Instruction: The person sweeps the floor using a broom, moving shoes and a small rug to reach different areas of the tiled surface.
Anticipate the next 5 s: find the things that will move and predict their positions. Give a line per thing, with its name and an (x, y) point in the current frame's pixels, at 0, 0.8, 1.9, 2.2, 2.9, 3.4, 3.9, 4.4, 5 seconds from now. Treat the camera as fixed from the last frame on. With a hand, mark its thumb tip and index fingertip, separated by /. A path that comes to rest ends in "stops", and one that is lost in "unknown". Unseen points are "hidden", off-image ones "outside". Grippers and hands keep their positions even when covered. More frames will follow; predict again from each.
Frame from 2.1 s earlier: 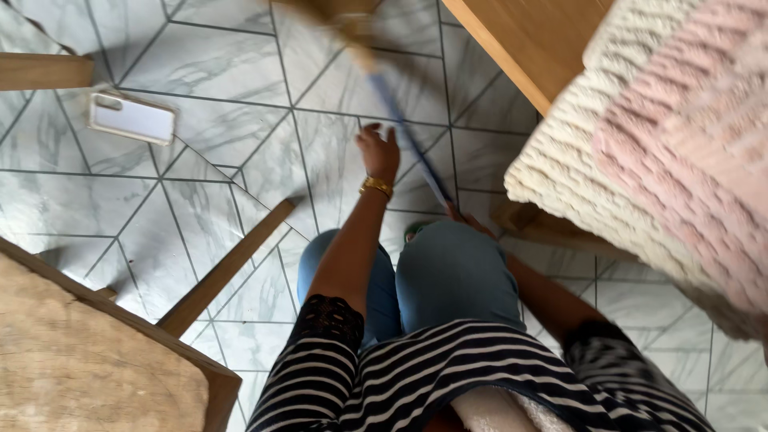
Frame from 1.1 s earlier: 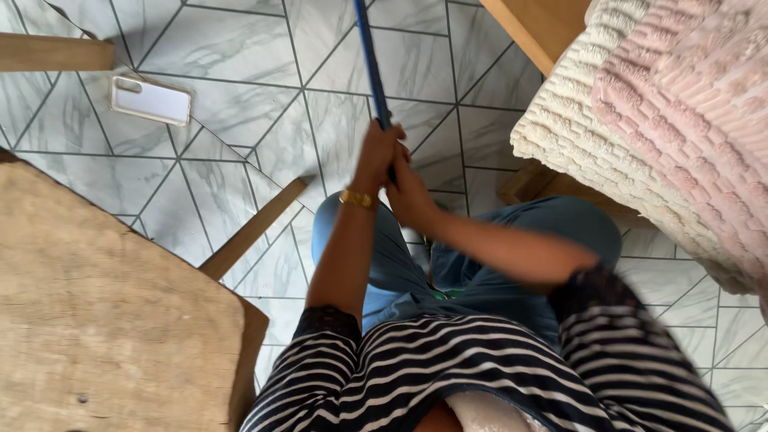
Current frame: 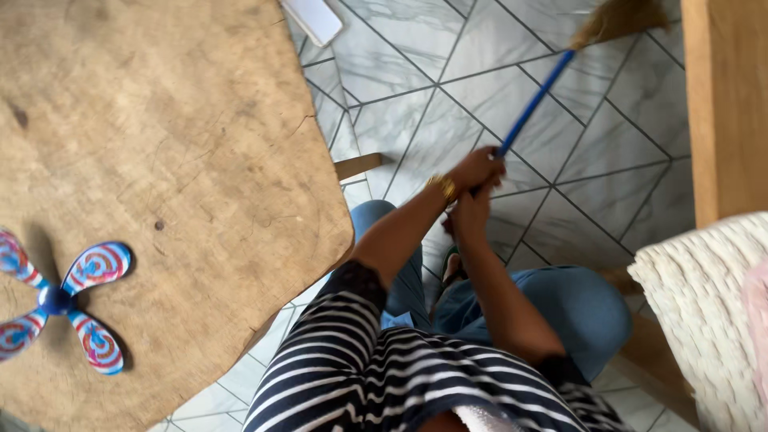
straw broom with blue handle: (554, 74) (408, 29) (455, 10) (368, 107) (386, 148) outside (481, 21) outside (439, 129)
white phone case: (312, 17) (312, 17) (377, 114) (400, 203) outside outside stops
left hand: (500, 160)/(504, 154) (361, 76)/(354, 61) (390, 112)/(376, 98) (398, 197)/(391, 202) (125, 77)/(72, 57) (350, 110)/(256, 37) (500, 285)/(451, 247) (531, 252)/(491, 206) outside
right hand: (457, 189)/(479, 177) (437, 126)/(436, 87) (455, 147)/(465, 105) (439, 179)/(424, 140) (454, 203)/(418, 155) outside (660, 48)/(613, 20) (644, 34)/outside (572, 162)/(527, 114)

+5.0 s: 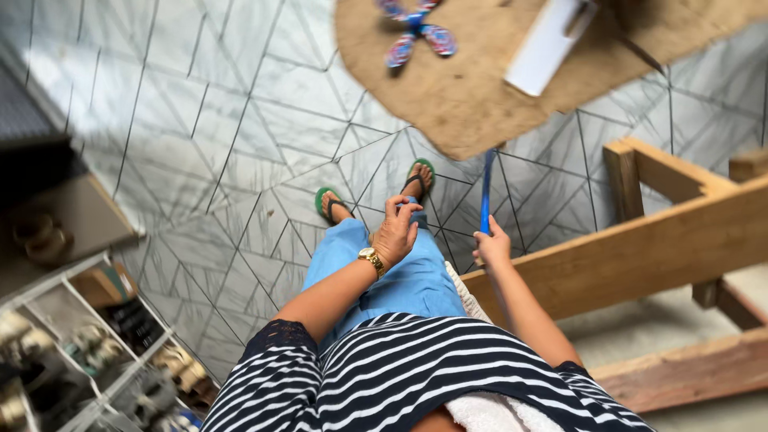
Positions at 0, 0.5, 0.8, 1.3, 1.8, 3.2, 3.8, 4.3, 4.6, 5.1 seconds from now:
straw broom with blue handle: (487, 178) (463, 185) (316, 72) (217, 183) outside (72, 195) outside (12, 49) (56, 120) outside
left hand: (415, 223)/(419, 207) (329, 240)/(325, 223) (267, 231)/(257, 217) (225, 224)/(208, 215) (233, 163)/(214, 151) (26, 146)/outside outside outside outside outside
right hand: (481, 231)/(495, 211) (442, 195)/(462, 190) (340, 93)/(342, 97) (272, 232)/(268, 215) (329, 2)/(329, 12) (154, 194)/(143, 186) outside (76, 39)/(96, 37) (71, 65)/(75, 66) outside

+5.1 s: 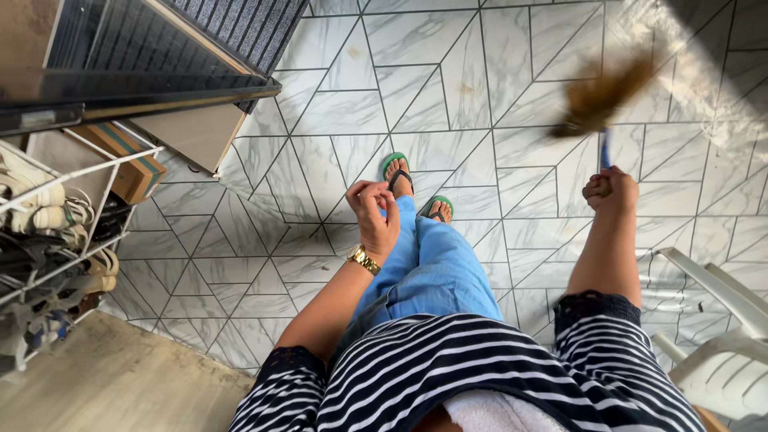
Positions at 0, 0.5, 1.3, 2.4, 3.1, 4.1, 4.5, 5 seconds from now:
straw broom with blue handle: (605, 126) (334, 190) (381, 62) (652, 1) (444, 37) outside outside outside
left hand: (388, 196)/(384, 183) (379, 144)/(374, 129) (417, 97)/(410, 73) (513, 39)/(524, 4) outside (544, 26)/(536, 25) (481, 9)/outside outside
right hand: (601, 165)/(602, 167) (401, 228)/(402, 238) (441, 120)/(437, 121) (670, 56)/(677, 60) (503, 123)/(503, 125) (539, 23)/(534, 20) outside (372, 2)/(359, 2)

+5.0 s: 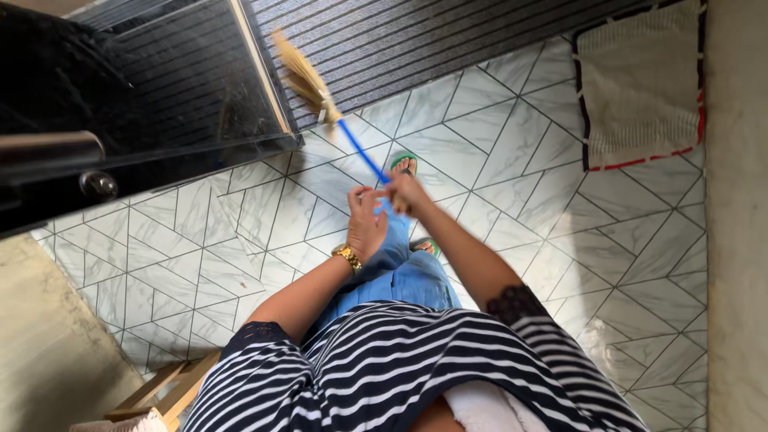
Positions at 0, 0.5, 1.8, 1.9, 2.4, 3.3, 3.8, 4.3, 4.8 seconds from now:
straw broom with blue handle: (341, 122) (498, 60) (354, 10) (305, 32) (271, 19) outside outside outside outside
left hand: (381, 211)/(383, 193) (374, 184)/(372, 164) (400, 167)/(383, 155) (395, 169)/(378, 157) (380, 182)/(363, 170) (399, 150)/(383, 133) (435, 139)/(427, 117) (521, 117)/(517, 93) (576, 91)/(578, 61)
right hand: (392, 187)/(386, 174) (473, 170)/(462, 162) (398, 110)/(391, 101) (369, 104)/(362, 96) (327, 71)/(325, 70) (390, 24)/(393, 18) (556, 62)/(556, 60) outside/(606, 3) outside

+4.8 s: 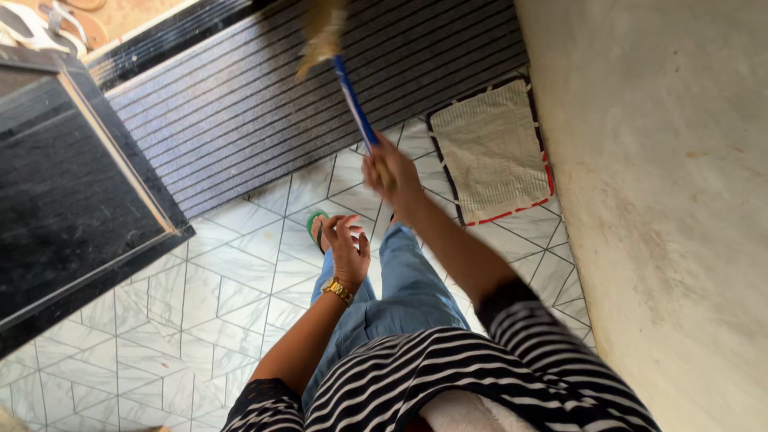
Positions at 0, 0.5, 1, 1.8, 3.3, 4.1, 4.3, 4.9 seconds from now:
straw broom with blue handle: (340, 66) (489, 74) (520, 119) (525, 274) (440, 263) (270, 285) (232, 326) (251, 317)
left hand: (362, 235)/(354, 215) (381, 225)/(378, 204) (390, 209)/(396, 188) (419, 161)/(418, 157) (367, 345)/(366, 335) (295, 378)/(302, 367) (285, 390)/(290, 373) (304, 411)/(307, 401)
right hand: (376, 149)/(372, 133) (474, 149)/(462, 144) (488, 172)/(485, 182) (448, 327)/(458, 317) (436, 379)/(428, 379) (311, 362)/(310, 371) (307, 389)/(313, 395) (315, 333)/(327, 331)

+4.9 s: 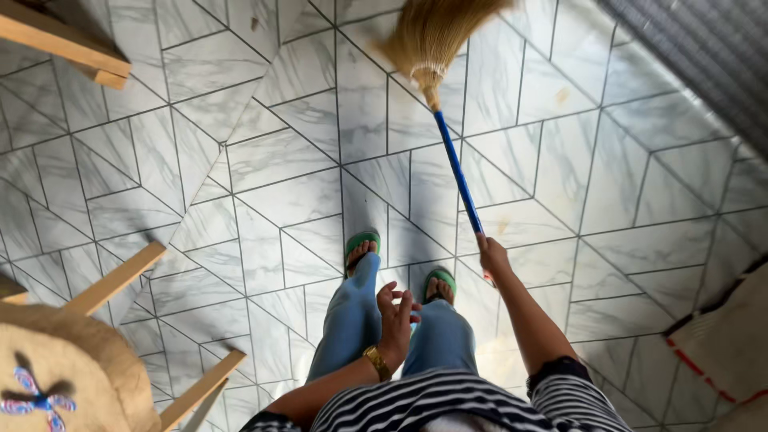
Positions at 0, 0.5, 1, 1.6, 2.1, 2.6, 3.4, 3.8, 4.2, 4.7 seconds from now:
straw broom with blue handle: (442, 122) (482, 77) (455, 105) (430, 115) (476, 88) (442, 109) (441, 107) (411, 33) (510, 324) (528, 265)
left hand: (407, 290)/(396, 280) (415, 343)/(399, 326) (392, 356)/(376, 338) (382, 357)/(366, 340) (375, 365)/(359, 345) (376, 324)/(364, 314) (385, 351)/(361, 322) (280, 235)/(246, 208) (298, 170)/(292, 117) (383, 254)/(407, 204)
right hand: (481, 230)/(480, 243) (487, 191)/(489, 195) (486, 203)/(486, 216) (453, 207)/(462, 189) (486, 196)/(496, 167) (463, 223)/(472, 207) (452, 180)/(453, 186) (343, 160)/(344, 162) (452, 351)/(451, 354) (392, 268)/(396, 266)

